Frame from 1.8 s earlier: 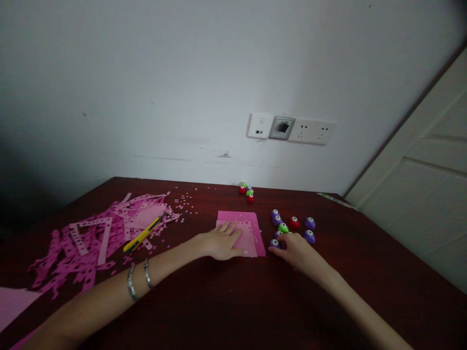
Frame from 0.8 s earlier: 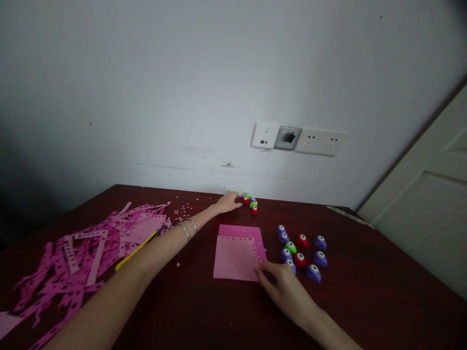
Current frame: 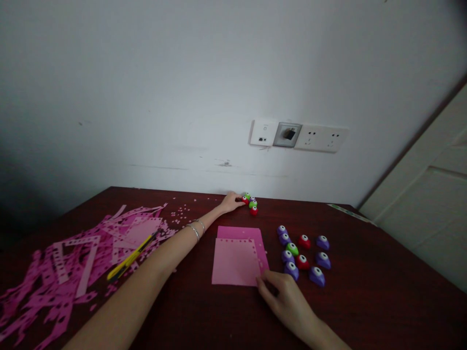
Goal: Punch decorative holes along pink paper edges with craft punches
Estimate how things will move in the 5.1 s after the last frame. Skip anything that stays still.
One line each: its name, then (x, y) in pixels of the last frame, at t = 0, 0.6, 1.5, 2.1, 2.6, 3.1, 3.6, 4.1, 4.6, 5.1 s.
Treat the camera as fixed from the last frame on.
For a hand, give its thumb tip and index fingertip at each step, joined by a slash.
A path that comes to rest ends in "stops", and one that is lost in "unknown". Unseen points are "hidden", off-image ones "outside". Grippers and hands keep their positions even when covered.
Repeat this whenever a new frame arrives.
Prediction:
red craft punch: (244, 200) (238, 204) (250, 241) (255, 252) (260, 250) (268, 257) (271, 257) (267, 258) stops
left hand: (246, 204)/(245, 203) (239, 208)/(237, 204) (250, 248)/(248, 239) (254, 264)/(256, 248) (225, 247)/(222, 238) (223, 246)/(221, 242) (225, 236)/(223, 238) stops
right hand: (259, 280)/(264, 296) (259, 280)/(265, 296) (266, 250)/(263, 243) (258, 264)/(257, 255) (261, 257)/(264, 254) (270, 267)/(272, 261) (276, 267)/(273, 260) (272, 267)/(270, 260) (271, 268)/(268, 260) (270, 269)/(266, 263)

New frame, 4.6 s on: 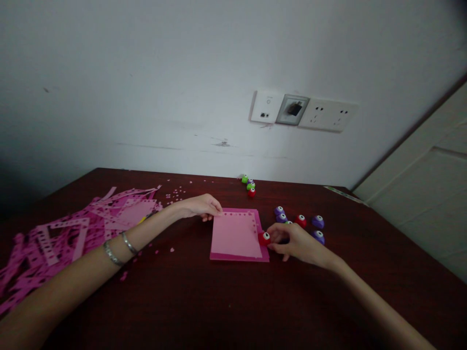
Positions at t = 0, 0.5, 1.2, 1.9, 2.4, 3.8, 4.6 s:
light pink paper sheet: (236, 234) (237, 237) (238, 240) (237, 240) (235, 244) stops
left hand: (224, 217)/(222, 218) (225, 220)/(223, 220) (230, 231)/(224, 218) (236, 222)/(230, 226) (264, 229)/(248, 239) (268, 248)/(249, 248) (266, 243)/(250, 247)
right hand: (268, 246)/(265, 239) (267, 248)/(263, 241) (265, 248)/(261, 241) (264, 235)/(270, 244) (254, 235)/(276, 256) unknown

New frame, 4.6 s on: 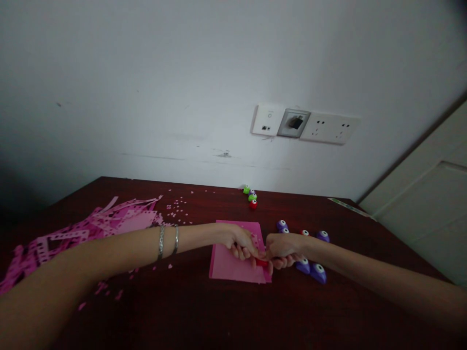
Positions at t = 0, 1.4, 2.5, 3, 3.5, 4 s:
left hand: (269, 262)/(251, 266) (272, 262)/(250, 260) (260, 255)/(251, 258) (268, 265)/(255, 264) (269, 264)/(255, 263) (265, 255)/(251, 256)
right hand: (262, 261)/(274, 266) (258, 257)/(272, 268) (264, 273)/(262, 257) (263, 268)/(264, 262) stops

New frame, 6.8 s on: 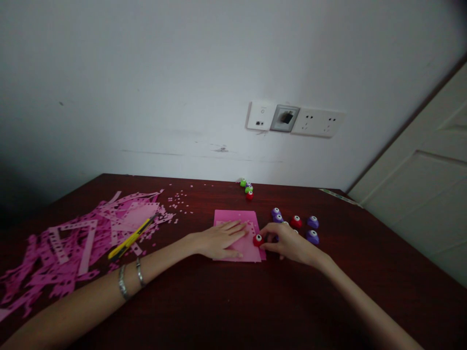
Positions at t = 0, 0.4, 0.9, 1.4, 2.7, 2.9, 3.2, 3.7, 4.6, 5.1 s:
red craft punch: (258, 240) (258, 240) (261, 237) (273, 238) hidden hidden hidden hidden (278, 240) hidden
red craft punch: (249, 196) (249, 196) (249, 196) (249, 196) (249, 196) (249, 196) (249, 196) (249, 196) (246, 221) (253, 232)
right hand: (260, 245)/(259, 240) (260, 246)/(258, 241) (264, 242)/(262, 237) (276, 242)/(273, 239) (253, 230)/(256, 237) (254, 230)/(257, 237) (254, 229)/(257, 237) (256, 229)/(257, 236) (265, 222)/(262, 218) (257, 238)/(253, 231)

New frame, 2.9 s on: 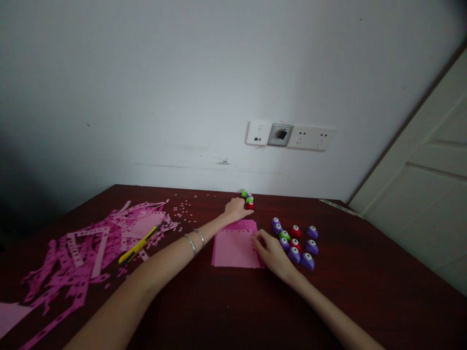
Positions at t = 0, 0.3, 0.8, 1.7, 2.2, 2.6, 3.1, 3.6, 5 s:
red craft punch: (250, 206) (250, 206) (250, 206) (245, 227) (251, 237) (255, 242) (262, 251) stops
left hand: (253, 211)/(244, 206) (254, 209)/(245, 205) (251, 208)/(247, 207) (241, 232)/(244, 227) (247, 244)/(251, 238) (242, 239)/(245, 232) (226, 234)/(226, 223) (224, 238)/(224, 230) (224, 230)/(222, 230)
right hand: (254, 238)/(257, 246) (254, 238)/(257, 245) (256, 237)/(258, 244) (264, 229)/(261, 226) (256, 245)/(253, 238) (260, 249)/(258, 242) (267, 258)/(265, 253) (268, 257)/(267, 252) (266, 256)/(262, 248)

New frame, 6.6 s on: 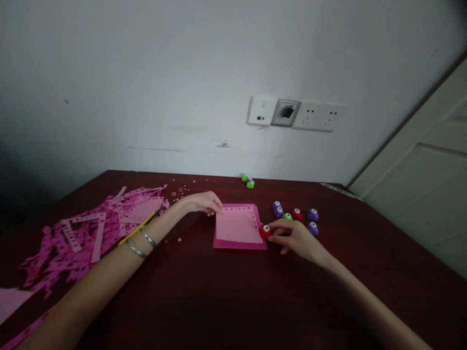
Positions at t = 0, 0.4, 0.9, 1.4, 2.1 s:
light pink paper sheet: (238, 225) (239, 225) (240, 232) stops
left hand: (224, 214)/(222, 215) (226, 214)/(224, 215) (228, 218)/(225, 218) (228, 220)/(224, 212) (239, 241)/(235, 232)

